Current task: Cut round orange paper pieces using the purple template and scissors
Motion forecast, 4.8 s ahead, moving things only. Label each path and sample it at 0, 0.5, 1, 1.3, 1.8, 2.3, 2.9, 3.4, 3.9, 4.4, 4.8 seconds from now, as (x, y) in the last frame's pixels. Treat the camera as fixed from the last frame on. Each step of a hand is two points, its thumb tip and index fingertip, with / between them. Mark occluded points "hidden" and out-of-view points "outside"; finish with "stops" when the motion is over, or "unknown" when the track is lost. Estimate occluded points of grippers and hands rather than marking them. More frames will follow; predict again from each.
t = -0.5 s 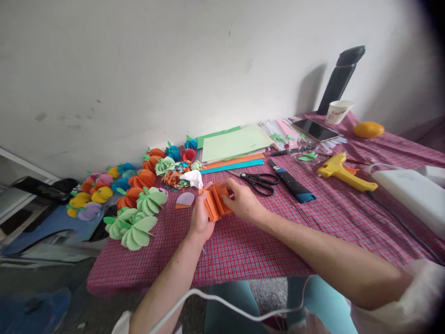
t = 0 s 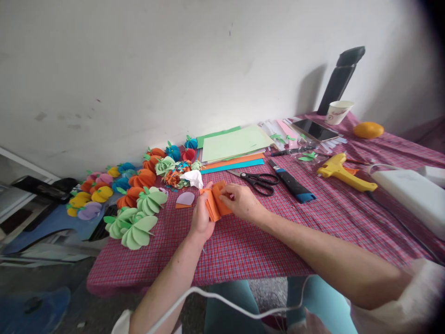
right hand: (223, 197)/(222, 201) (224, 196)/(222, 193) (214, 203)/(217, 201) (219, 201)/(218, 201) (225, 197)/(221, 197) (218, 200)/(216, 202) (221, 200)/(221, 204) (223, 197)/(224, 202) (219, 200)/(216, 202) (211, 209)/(216, 203) (212, 206)/(215, 201)

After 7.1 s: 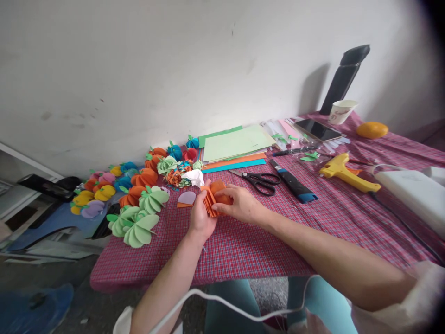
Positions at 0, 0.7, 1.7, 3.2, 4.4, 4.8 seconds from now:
right hand: (215, 206)/(214, 199) (226, 199)/(218, 192) (223, 199)/(222, 204) (222, 201)/(220, 204) (218, 200)/(219, 204) (225, 197)/(224, 202)

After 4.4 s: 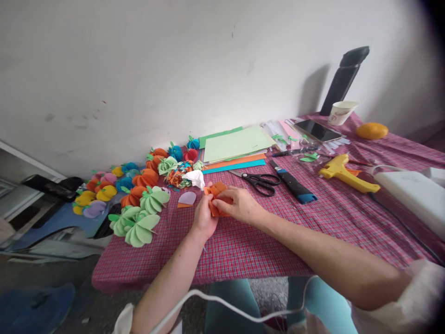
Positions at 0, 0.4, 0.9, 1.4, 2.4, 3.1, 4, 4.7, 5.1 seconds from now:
stack of folded orange papers: (218, 199) (218, 201) (218, 201) (218, 201) (220, 197) (223, 195) (225, 191) (220, 190) (219, 188)
left hand: (213, 193)/(211, 181) (211, 192)/(212, 181) (209, 190)/(212, 180) (210, 192)/(211, 181) (208, 192)/(210, 179) (220, 199)/(212, 179) (222, 195)/(219, 184) (230, 198)/(229, 197) (227, 196)/(225, 193)
right hand: (218, 200)/(219, 204) (224, 197)/(224, 202) (225, 198)/(225, 202) (226, 198)/(219, 201) (225, 194)/(227, 198) (229, 191)/(226, 187) (226, 187)/(228, 193) (224, 189)/(223, 189) (223, 187)/(223, 190)

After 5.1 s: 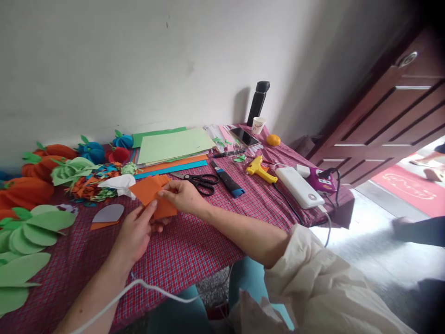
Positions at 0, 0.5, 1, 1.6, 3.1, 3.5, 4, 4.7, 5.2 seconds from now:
stack of folded orange papers: (153, 196) (155, 197) (150, 198) (159, 204) (149, 193) (151, 194) (152, 195) (142, 208) (154, 211)
left hand: (162, 203)/(163, 199) (165, 208)/(163, 204) (156, 209)/(149, 219) (153, 211)/(154, 197) (158, 203)/(161, 197) (160, 203)/(163, 199) (162, 204)/(164, 200) (131, 196)/(144, 191) (158, 212)/(165, 207)
right hand: (159, 193)/(160, 196) (159, 192)/(160, 187) (162, 202)/(157, 200) (162, 208)/(165, 206) (151, 199)/(156, 210) (155, 190)/(158, 204) (159, 189)/(158, 195) (150, 220)/(134, 212) (154, 199)/(150, 186)

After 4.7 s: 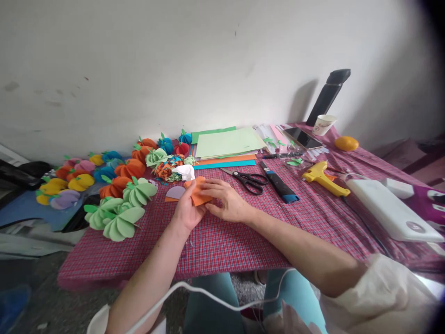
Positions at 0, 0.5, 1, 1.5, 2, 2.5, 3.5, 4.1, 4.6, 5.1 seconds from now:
stack of folded orange papers: (200, 192) (208, 197) (202, 191) (204, 214) (203, 200) (211, 220) (175, 221) (173, 226) stops
purple paper template: (175, 192) (175, 192) (175, 192) (175, 192) (175, 192) (175, 192) (175, 192) (175, 192) (178, 187) (190, 188)
left hand: (196, 181)/(204, 179) (213, 198)/(219, 195) (204, 195)/(208, 191) (199, 215)/(209, 213) (194, 210)/(191, 187) (204, 210)/(201, 207) (171, 218)/(171, 219) (171, 197)/(180, 193) (173, 189)/(178, 187) (184, 189)/(184, 191)
right hand: (208, 202)/(198, 193) (213, 186)/(209, 176) (216, 183)/(213, 177) (208, 202)/(205, 206) (210, 197)/(210, 197) (212, 212)/(212, 215) (207, 203)/(206, 204) (210, 207)/(208, 208) (211, 208)/(207, 209) (206, 193)/(204, 187)

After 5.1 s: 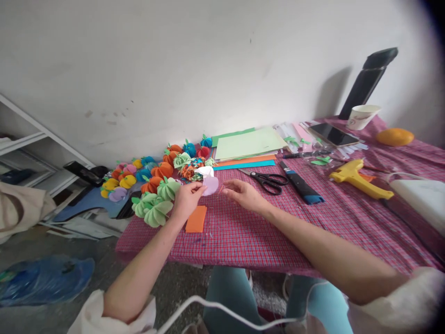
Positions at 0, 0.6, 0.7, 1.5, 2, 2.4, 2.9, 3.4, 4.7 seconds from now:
single folded orange paper: hidden hidden hidden hidden (199, 214) (199, 193) (230, 169) (232, 179) (230, 177)
purple paper template: (210, 186) (216, 188) (217, 188) (227, 191) (226, 196) (233, 180) (235, 173) (231, 177) (228, 174)
left hand: (205, 187)/(205, 188) (193, 192)/(195, 193) (191, 187)/(194, 187) (197, 218)/(189, 217) (196, 221)/(191, 219) (195, 199)/(194, 201) (227, 179)/(228, 185) stops
right hand: (224, 190)/(223, 185) (225, 194)/(227, 201) (225, 195)/(227, 199) (227, 192)/(229, 195) (227, 195)/(231, 200) (234, 178)/(236, 184) (236, 175)/(240, 179) (235, 179)/(239, 183) (235, 177)/(237, 173)

